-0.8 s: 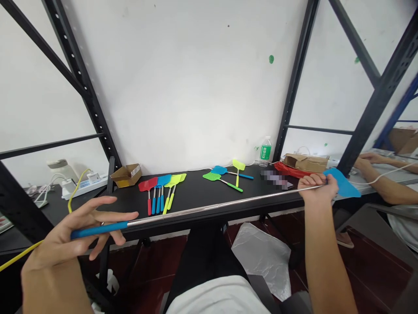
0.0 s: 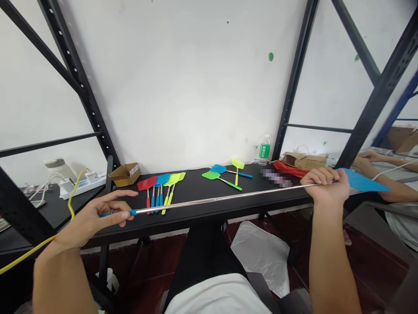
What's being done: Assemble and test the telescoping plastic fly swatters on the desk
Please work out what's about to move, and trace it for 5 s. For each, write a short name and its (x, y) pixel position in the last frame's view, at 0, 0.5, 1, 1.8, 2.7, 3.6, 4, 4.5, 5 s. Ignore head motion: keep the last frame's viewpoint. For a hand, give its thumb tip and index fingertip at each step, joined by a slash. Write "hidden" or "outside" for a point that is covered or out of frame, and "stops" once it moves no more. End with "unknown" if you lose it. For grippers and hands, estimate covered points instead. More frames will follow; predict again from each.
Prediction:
blue telescoping fly swatter: (243, 195) (261, 190) (271, 187) (274, 186) (276, 186) (277, 186) (277, 186) (281, 187) (281, 181)
left hand: (131, 211)/(136, 195) (159, 209)/(162, 205) (170, 205)/(172, 204) (168, 205)/(169, 205) (170, 206)/(171, 205) (192, 205)/(191, 207) (203, 206)/(202, 208) (215, 208)/(216, 210) (222, 206)/(225, 203)
right hand: (342, 169)/(336, 180) (330, 169)/(329, 180) (321, 168)/(323, 180) (311, 166)/(313, 182) (304, 168)/(308, 183) (269, 172)/(273, 190) (267, 174)/(271, 192) (257, 177)/(259, 198) (236, 181)/(231, 202)

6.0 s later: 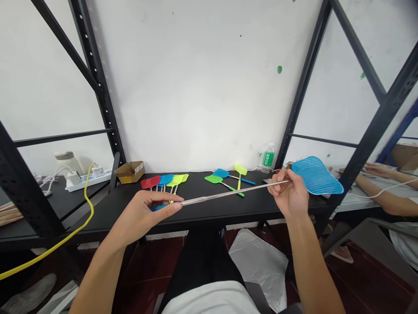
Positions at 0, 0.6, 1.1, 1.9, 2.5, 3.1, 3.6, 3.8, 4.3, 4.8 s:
blue telescoping fly swatter: (248, 189) (245, 192) (238, 198) (221, 195) (220, 216) (223, 214) (227, 215) (227, 214) (237, 205) (235, 193)
left hand: (180, 205)/(180, 202) (201, 206)/(201, 207) (212, 207)/(212, 208) (192, 204)/(193, 202) (188, 218)/(190, 215) (194, 217)/(194, 215) (200, 220)/(199, 215) (199, 220)/(199, 215) (185, 211)/(186, 202) (179, 199)/(179, 196)
right hand: (288, 170)/(282, 182) (261, 176)/(259, 191) (238, 185)/(225, 197) (268, 201)/(247, 181) (257, 220)/(238, 214) (254, 216)/(243, 216) (258, 213)/(248, 213) (260, 213)/(243, 209) (274, 193)/(268, 189) (271, 179)/(262, 183)

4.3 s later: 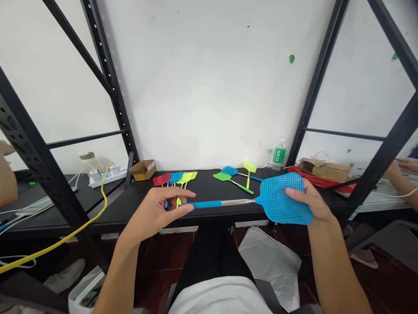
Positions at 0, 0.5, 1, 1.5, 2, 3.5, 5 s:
blue telescoping fly swatter: (245, 201) (249, 187) (243, 193) (252, 193) (252, 191) (236, 200) (210, 188)
left hand: (193, 206)/(194, 198) (188, 195)/(188, 192) (180, 188)/(168, 210) (188, 189)/(184, 207) (188, 189)/(187, 201) (195, 201)/(197, 208) (215, 194)/(216, 200)
right hand: (284, 190)/(278, 186) (281, 175)/(272, 180) (272, 194)/(265, 189) (276, 193)/(265, 189) (272, 189)/(264, 187) (252, 202)/(240, 194) (218, 223)/(215, 229)

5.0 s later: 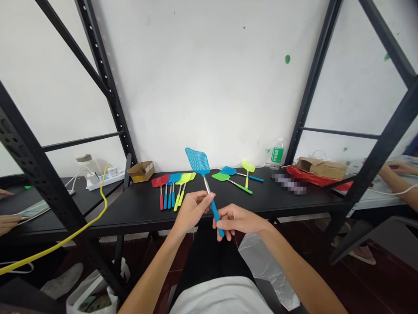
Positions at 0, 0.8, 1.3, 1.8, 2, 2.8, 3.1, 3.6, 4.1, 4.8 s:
blue telescoping fly swatter: (208, 189) (241, 180) stops
neon yellow telescoping fly swatter: (184, 189) (184, 189) (189, 192) (207, 189) (223, 192) (222, 182) (231, 181) (239, 183) (244, 185) (247, 186)
left hand: (214, 194)/(216, 201) (192, 206)/(190, 202) (190, 211)/(194, 208) (199, 204)/(204, 207) (200, 199)/(208, 202) (188, 191)/(197, 189) (192, 193)/(201, 194) (204, 197)/(208, 193) (216, 204)/(213, 204) (214, 200)/(213, 212)
right hand: (217, 223)/(214, 229) (243, 188)/(244, 192) (241, 189)/(241, 185) (239, 189)/(239, 185) (238, 188)/(234, 191) (245, 183)/(244, 182) (245, 182)/(240, 182) (245, 180)/(239, 182) (245, 178)/(242, 183) (246, 178)/(248, 187)

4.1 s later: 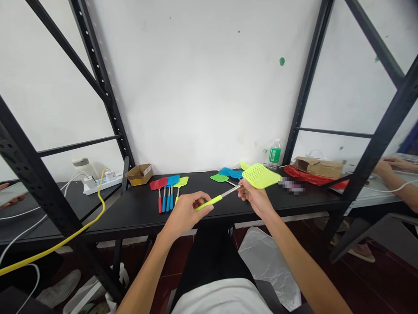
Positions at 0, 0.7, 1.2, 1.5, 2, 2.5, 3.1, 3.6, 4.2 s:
neon yellow telescoping fly swatter: (236, 188) (239, 189) (244, 184) stops
left hand: (213, 206)/(211, 206) (212, 202)/(210, 214) (211, 202)/(207, 202) (209, 198)/(205, 208) (207, 196)/(205, 206) (200, 190)/(192, 215) (204, 194)/(200, 204) (207, 197)/(203, 199) (206, 196)/(203, 198)
right hand: (242, 180)/(239, 184) (243, 180)/(246, 189) (250, 175)/(252, 185) (250, 175)/(252, 184) (252, 174)/(253, 183) (251, 174)/(251, 183) (252, 174)/(252, 183) (251, 175)/(251, 184) (249, 175)/(250, 184)

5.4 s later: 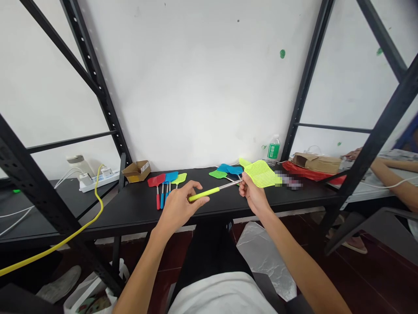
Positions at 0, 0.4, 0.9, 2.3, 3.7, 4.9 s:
neon yellow telescoping fly swatter: (236, 182) (236, 183) (237, 182) (244, 183) (248, 182) (250, 182)
left hand: (206, 195)/(201, 195) (203, 192)/(199, 204) (203, 192)/(200, 204) (195, 187)/(192, 194) (198, 189)/(193, 206) (200, 194)/(198, 194)
right hand: (244, 173)/(244, 181) (243, 174)/(243, 182) (243, 173)/(244, 181) (254, 168)/(253, 177) (250, 170)/(256, 188) (254, 168)/(260, 188)

